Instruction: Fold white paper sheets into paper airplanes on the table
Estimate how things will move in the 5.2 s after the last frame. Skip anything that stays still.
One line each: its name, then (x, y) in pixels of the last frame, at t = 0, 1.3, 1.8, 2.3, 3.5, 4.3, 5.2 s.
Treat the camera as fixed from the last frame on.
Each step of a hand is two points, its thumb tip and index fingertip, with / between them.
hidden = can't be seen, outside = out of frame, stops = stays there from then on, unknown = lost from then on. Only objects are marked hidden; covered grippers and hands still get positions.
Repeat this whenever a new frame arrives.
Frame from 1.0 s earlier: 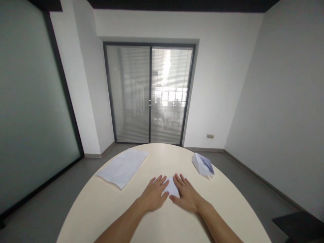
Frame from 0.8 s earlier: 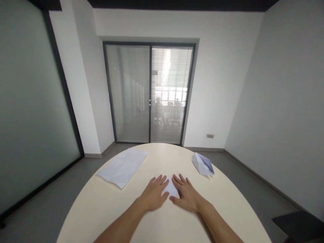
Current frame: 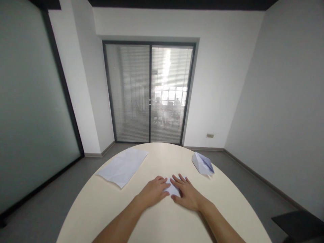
folded white paper: (172, 187) (171, 184) (170, 180) (170, 175) stops
left hand: (169, 194)/(172, 187) (161, 185)/(167, 181) (161, 180)/(164, 179) (156, 179)/(157, 175) (159, 183)/(159, 184) (160, 182)/(161, 184) (158, 180)/(159, 183)
right hand: (173, 198)/(170, 179) (173, 189)/(170, 182) (176, 185)/(173, 178) (183, 179)/(180, 172) (184, 180)/(180, 179) (172, 190)/(174, 175) (174, 188)/(176, 174)

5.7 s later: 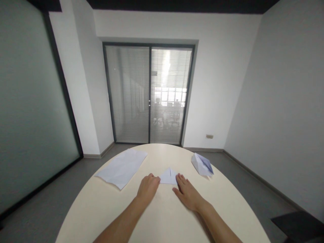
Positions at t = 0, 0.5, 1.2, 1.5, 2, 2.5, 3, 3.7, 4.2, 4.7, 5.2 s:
left hand: (158, 181)/(158, 184) (157, 180)/(157, 184) (155, 179)/(157, 179) (153, 179)/(156, 179) (149, 179)/(152, 180) (151, 176)/(153, 176) (158, 178)/(160, 175) (164, 183)/(164, 182) (164, 183)/(166, 182) (166, 187)/(167, 182) (163, 187)/(167, 181)
right hand: (174, 188)/(176, 176) (177, 186)/(175, 178) (181, 182)/(176, 174) (182, 178)/(179, 178) (184, 179)/(179, 176) (182, 178)/(177, 175) (177, 178)/(173, 174) (172, 183)/(166, 179) (171, 188)/(165, 180) (173, 187)/(166, 181) (174, 196)/(164, 194)

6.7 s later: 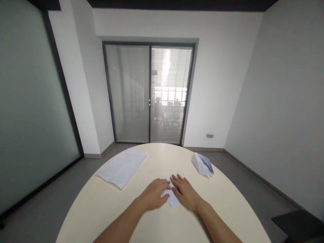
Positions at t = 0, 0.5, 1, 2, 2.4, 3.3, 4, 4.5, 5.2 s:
folded white paper: (171, 193) (170, 192) (171, 188) (169, 186) (170, 187) (168, 190) (170, 194) stops
left hand: (168, 196)/(172, 190) (164, 189)/(168, 185) (170, 199)/(173, 191) (163, 182)/(165, 185) (161, 181)/(163, 183) (162, 185)/(167, 183) (165, 191)/(169, 190) (165, 191)/(171, 184) (165, 191)/(169, 185)
right hand: (172, 189)/(169, 179) (171, 191)/(170, 178) (173, 186)/(171, 178) (175, 184)/(171, 180) (177, 182)/(172, 180) (170, 194)/(168, 180) (170, 192)/(168, 180) (172, 190)/(168, 181) (177, 184)/(179, 184)

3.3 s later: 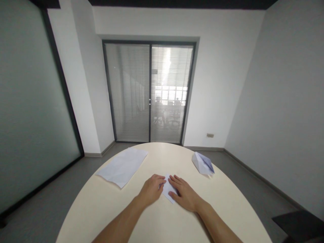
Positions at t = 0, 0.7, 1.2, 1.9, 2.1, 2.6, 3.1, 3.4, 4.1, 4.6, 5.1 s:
folded white paper: (169, 189) (170, 193) (171, 194) (172, 194) (172, 194) (173, 194) (173, 191) (171, 183) stops
left hand: (162, 184)/(167, 182) (166, 190)/(169, 189) (166, 190)/(171, 183) (165, 191)/(170, 184) (165, 191)/(169, 184) (165, 191)/(170, 184) (163, 188)/(166, 177) (162, 176)/(163, 178) (157, 178)/(162, 176) (162, 181)/(168, 178) (164, 183)/(166, 182)
right hand: (170, 194)/(168, 179) (170, 192)/(168, 179) (172, 189)/(169, 180) (177, 183)/(179, 183) (178, 183)/(180, 184) (179, 180)/(180, 183) (175, 175)/(176, 174) (174, 176)/(175, 169) (178, 182)/(171, 179) (178, 186)/(169, 185) (175, 187)/(169, 183)

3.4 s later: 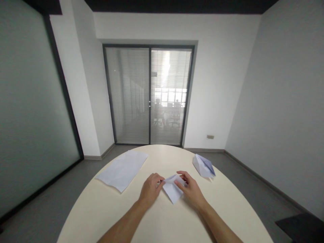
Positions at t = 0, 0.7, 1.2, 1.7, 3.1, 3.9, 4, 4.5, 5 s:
left hand: (163, 181)/(165, 183) (158, 183)/(164, 181) (163, 186)/(170, 183) (166, 188)/(168, 188) (162, 186)/(168, 184) (168, 194)/(171, 185) stops
right hand: (176, 182)/(177, 173) (180, 187)/(173, 184) (180, 192)/(171, 190) (177, 192)/(171, 188) (175, 189)/(169, 184) (173, 195)/(166, 185) stops

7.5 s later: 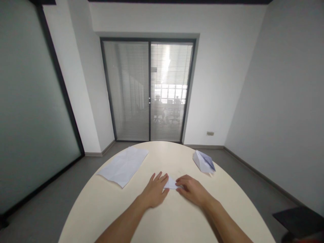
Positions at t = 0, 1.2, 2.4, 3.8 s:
folded white paper: (171, 184) (170, 181) (170, 176) (168, 181)
left hand: (168, 189)/(170, 178) (164, 179)/(168, 176) (165, 179)/(165, 167) (159, 174)/(161, 174)
right hand: (179, 188)/(175, 186) (177, 178)/(173, 177) (174, 180)/(174, 169) (177, 177)/(175, 177)

